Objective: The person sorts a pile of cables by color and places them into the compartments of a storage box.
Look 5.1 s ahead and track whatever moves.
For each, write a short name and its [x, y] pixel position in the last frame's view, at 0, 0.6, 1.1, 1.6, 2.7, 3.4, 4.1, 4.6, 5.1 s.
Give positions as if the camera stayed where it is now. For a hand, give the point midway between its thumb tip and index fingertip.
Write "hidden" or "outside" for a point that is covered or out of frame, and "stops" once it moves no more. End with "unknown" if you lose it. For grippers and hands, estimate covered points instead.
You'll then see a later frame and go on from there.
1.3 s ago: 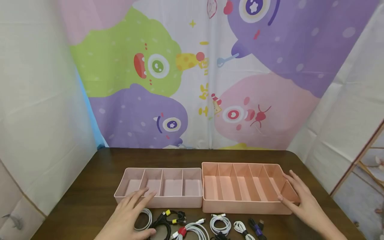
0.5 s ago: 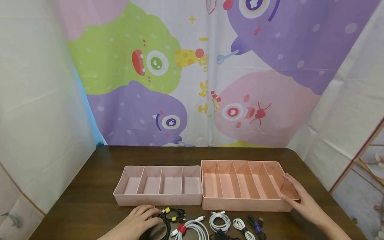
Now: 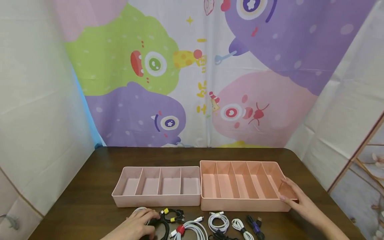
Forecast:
black coiled cable with red tie: [160, 229] [160, 228] [161, 227] [165, 220] [159, 201] [146, 179] [134, 171] [130, 171] [125, 173]
left hand: [153, 236] [155, 234] [159, 221] [163, 213] [157, 194] [144, 173] [131, 164] [126, 165] [123, 168]

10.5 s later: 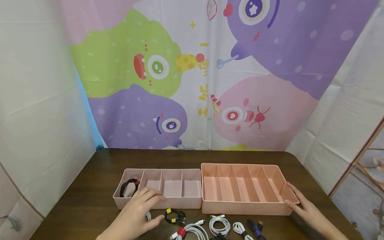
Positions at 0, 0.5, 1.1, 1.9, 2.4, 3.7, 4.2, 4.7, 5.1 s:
small black cable with yellow ties: [175, 216] [175, 216] [175, 216] [176, 218] [175, 222] [170, 223] [167, 218] [164, 213] [162, 205]
left hand: [166, 203] [170, 210] [171, 214] [170, 218] [169, 221] [166, 216] [163, 211] [161, 207] [159, 200]

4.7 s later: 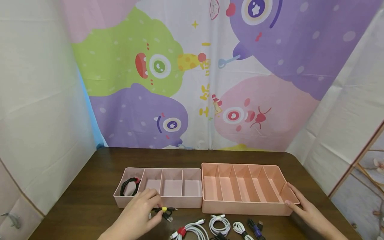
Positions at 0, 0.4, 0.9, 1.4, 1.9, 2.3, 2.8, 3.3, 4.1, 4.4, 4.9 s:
small black cable with yellow ties: [164, 212] [163, 204] [162, 192] [159, 182] [156, 174] [153, 173] [152, 174] [151, 176] [152, 180] [150, 183] [149, 183]
left hand: [161, 206] [160, 199] [160, 186] [157, 177] [153, 170] [151, 169] [151, 170] [150, 173] [152, 176] stops

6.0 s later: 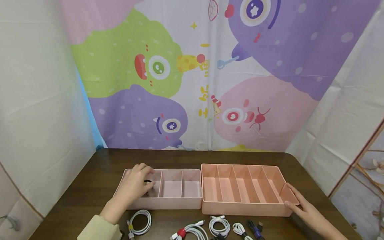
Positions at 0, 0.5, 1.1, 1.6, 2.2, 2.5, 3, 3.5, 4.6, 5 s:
left hand: [155, 175] [158, 173] [166, 171] [172, 171] [186, 183] [192, 190] [200, 202] [207, 213] [214, 230] [213, 235]

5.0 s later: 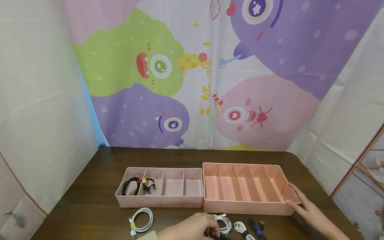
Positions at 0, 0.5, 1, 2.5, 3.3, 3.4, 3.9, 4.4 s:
thin black bundled cable: [221, 237] [220, 237] [219, 236] [223, 233] [223, 226] [223, 224] [222, 218] [217, 211]
left hand: [214, 233] [211, 232] [212, 232] [216, 220] [215, 212] [215, 211] [212, 205] [208, 198]

